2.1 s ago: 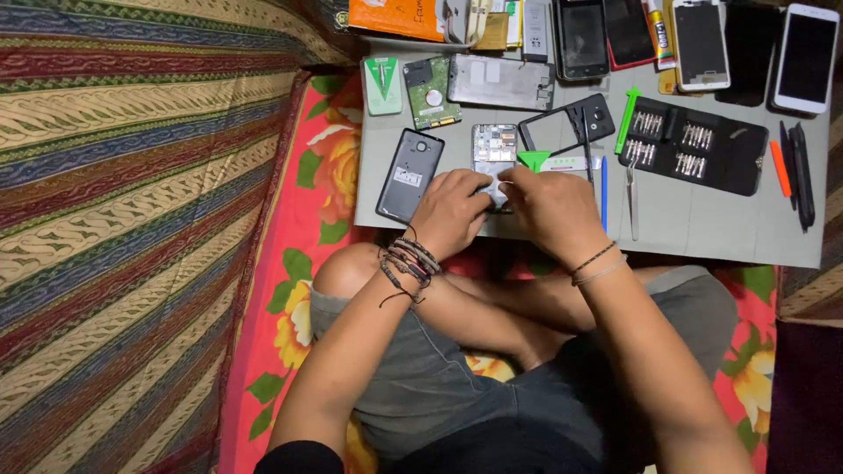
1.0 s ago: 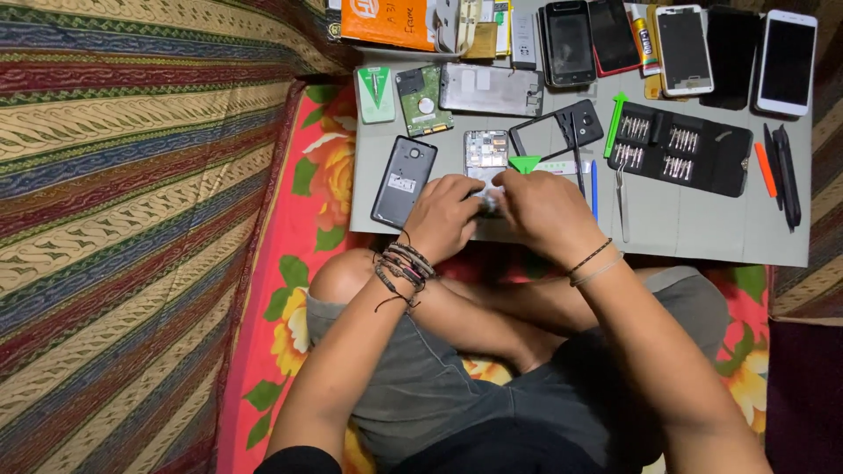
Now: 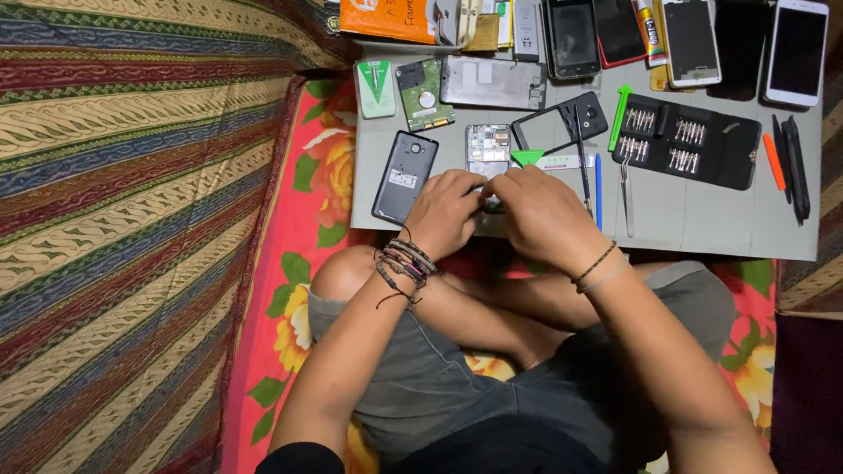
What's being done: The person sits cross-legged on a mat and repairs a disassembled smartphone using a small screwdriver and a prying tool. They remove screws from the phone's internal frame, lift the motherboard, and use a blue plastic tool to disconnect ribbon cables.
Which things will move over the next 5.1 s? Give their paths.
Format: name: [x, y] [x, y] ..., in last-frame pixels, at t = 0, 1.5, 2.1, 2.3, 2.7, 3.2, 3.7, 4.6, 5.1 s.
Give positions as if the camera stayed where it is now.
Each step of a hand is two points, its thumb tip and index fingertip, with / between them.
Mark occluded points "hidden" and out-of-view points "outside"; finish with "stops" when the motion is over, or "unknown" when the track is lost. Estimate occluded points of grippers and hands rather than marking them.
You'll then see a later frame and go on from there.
gold precision screwdriver: hidden [540, 213] [540, 219] [541, 220] [540, 221] [551, 215] [538, 219] [562, 235] [558, 236]
left hand: [479, 212]/[480, 204] [471, 198]/[466, 199] [412, 204]/[408, 200] [412, 189]/[409, 185] [398, 208]/[396, 199] [409, 184]/[404, 177] [478, 209]/[473, 199] [484, 192]/[478, 204] [485, 192]/[479, 204]
right hand: [509, 207]/[501, 202] [543, 215]/[545, 206] [542, 220]/[546, 213] [542, 221]/[547, 213] [544, 223]/[549, 215] [558, 216]/[564, 210] [539, 221]/[542, 214] [567, 234]/[570, 232] [562, 235]/[566, 232]

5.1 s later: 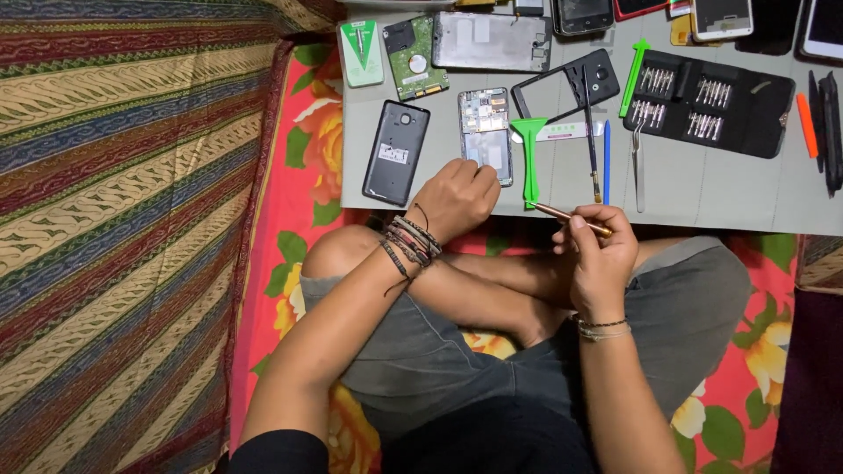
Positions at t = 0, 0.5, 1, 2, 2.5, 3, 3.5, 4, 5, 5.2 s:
gold precision screwdriver: [572, 219] [569, 218] [568, 220] [563, 224] [563, 225] [557, 226] [552, 227] [551, 228] [557, 179] [559, 185]
left hand: [491, 172]/[484, 185] [493, 169]/[485, 185] [493, 168]/[484, 185] [476, 183]/[469, 180] [478, 171]/[464, 182] [472, 172]/[472, 173] [472, 171]/[473, 172] [460, 169]/[472, 170] [470, 172]/[473, 173] [470, 174]/[473, 174]
right hand: [577, 217]/[582, 214] [574, 218]/[577, 214] [572, 219]/[576, 214] [568, 223]/[573, 218] [567, 225]/[571, 219] [563, 226]/[568, 220] [558, 228]/[561, 222] [557, 228]/[560, 222] [549, 204]/[549, 183] [559, 201]/[557, 186]

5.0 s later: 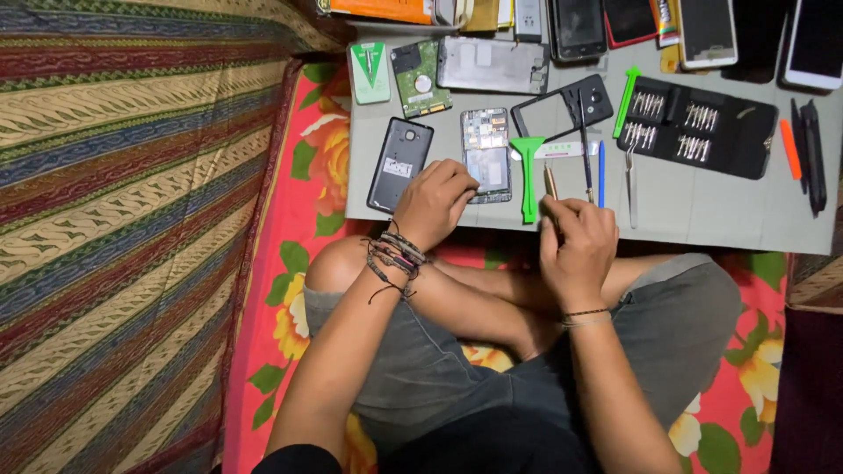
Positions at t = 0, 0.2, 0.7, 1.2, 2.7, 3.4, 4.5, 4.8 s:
gold precision screwdriver: [552, 195] [554, 200] [533, 198] stops
thin dark-handled brush: [585, 145] [585, 145] [585, 145] [586, 176] [507, 220] [523, 219] [507, 241] [514, 240]
right hand: [545, 219]/[544, 199] [554, 217]/[552, 202] [583, 211]/[590, 197] [597, 200]/[604, 178] [477, 219]/[477, 212] [493, 217]/[491, 211] [483, 220]/[480, 215] [489, 223]/[488, 214]

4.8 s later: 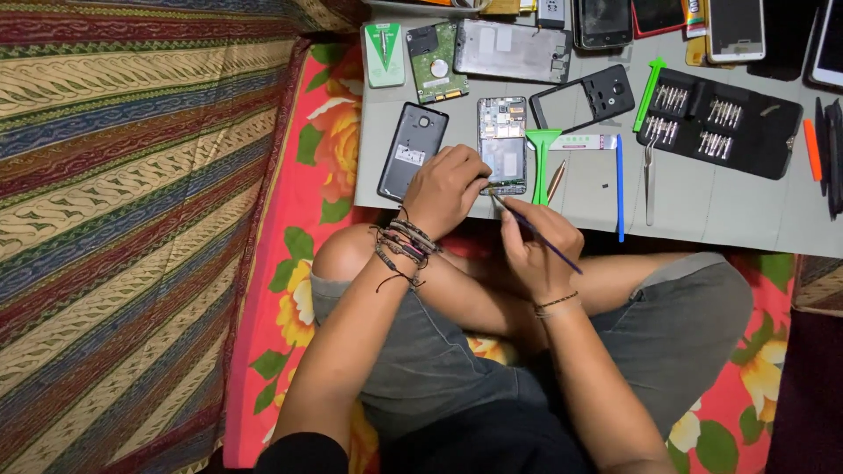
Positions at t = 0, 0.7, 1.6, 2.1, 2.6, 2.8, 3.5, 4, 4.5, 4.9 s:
thin dark-handled brush: [535, 232] [554, 230] [562, 228] [560, 231] [567, 227] [576, 221] [548, 223] [545, 220] [531, 222] [531, 220]
left hand: [483, 178]/[485, 175] [483, 179]/[484, 176] [483, 180]/[485, 177] [484, 179]/[485, 176] [483, 178]/[484, 177] [483, 180]/[485, 177] [483, 179]/[484, 176] [473, 175]/[485, 176] [463, 171]/[484, 173] [465, 173]/[485, 175]
right hand: [506, 213]/[506, 205] [526, 208]/[524, 198] [540, 201]/[536, 191] [540, 203]/[534, 193] [538, 204]/[535, 198] [542, 199]/[541, 196] [516, 204]/[515, 200] [510, 203]/[510, 197] [496, 208]/[494, 201] [496, 205]/[495, 200]

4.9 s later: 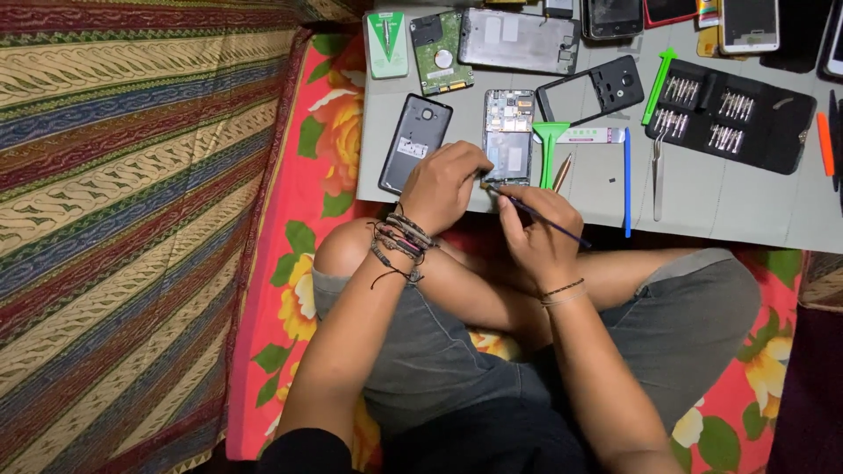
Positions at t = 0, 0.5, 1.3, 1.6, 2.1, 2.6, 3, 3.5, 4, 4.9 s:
thin dark-handled brush: [537, 215] [564, 212] [611, 221] [619, 223] [518, 197] [526, 211] [533, 214] [532, 211] [559, 217] [630, 213]
left hand: [470, 166]/[490, 168] [477, 172]/[488, 170] [499, 180]/[504, 178] [500, 183]/[500, 177] [487, 187]/[487, 181] [487, 187]/[486, 183] [486, 185]/[485, 183] [491, 182]/[491, 185] [497, 186]/[503, 184] [494, 190]/[510, 181]
right hand: [501, 199]/[500, 194] [533, 197]/[531, 194] [567, 191]/[563, 190] [576, 191]/[571, 190] [520, 192]/[518, 178] [516, 194]/[516, 186] [522, 198]/[521, 190] [522, 198]/[522, 191] [546, 202]/[543, 191] [588, 184]/[559, 187]

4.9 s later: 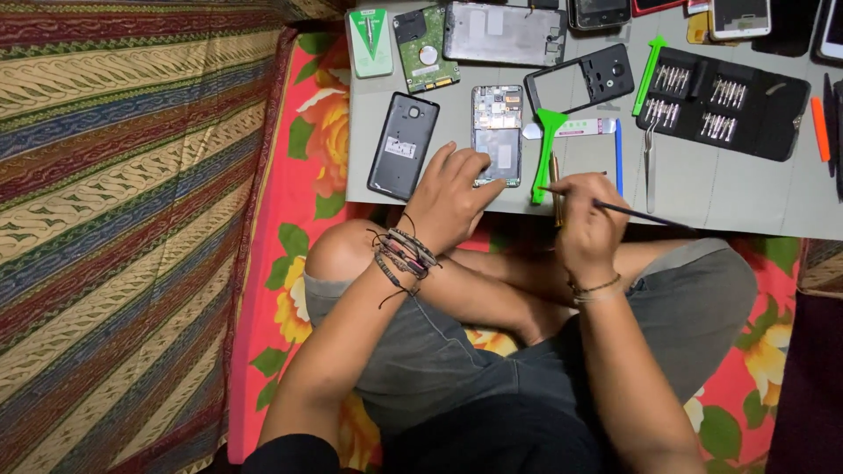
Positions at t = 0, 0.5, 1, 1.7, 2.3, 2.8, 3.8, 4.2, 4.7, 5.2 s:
gold precision screwdriver: [557, 188] [557, 188] [557, 188] [557, 188] [557, 188] [557, 188] [588, 154] [592, 153] [608, 180] [608, 180]
thin dark-handled brush: [619, 209] [569, 201] [576, 195] [560, 199] [521, 196] [541, 200] [576, 209] [582, 223] [569, 231] [552, 237]
green wide-headed plastic scraper: [545, 155] [545, 155] [545, 155] [545, 155] [545, 155] [545, 155] [596, 129] stops
left hand: [484, 188]/[500, 179] [485, 186]/[496, 180] [485, 187]/[496, 180] [462, 177]/[462, 169] [467, 186]/[465, 174] [470, 184]/[467, 174] [497, 197]/[517, 182] [493, 198]/[509, 174] [492, 194]/[501, 183] [487, 195]/[500, 182]
right hand: [576, 181]/[548, 184] [532, 181]/[530, 192] [539, 176]/[534, 196] [517, 185]/[516, 201] [492, 185]/[493, 203] [510, 182]/[503, 189] [560, 175]/[559, 169] [574, 171]/[573, 162] [551, 196]/[548, 179] [525, 210]/[516, 197]

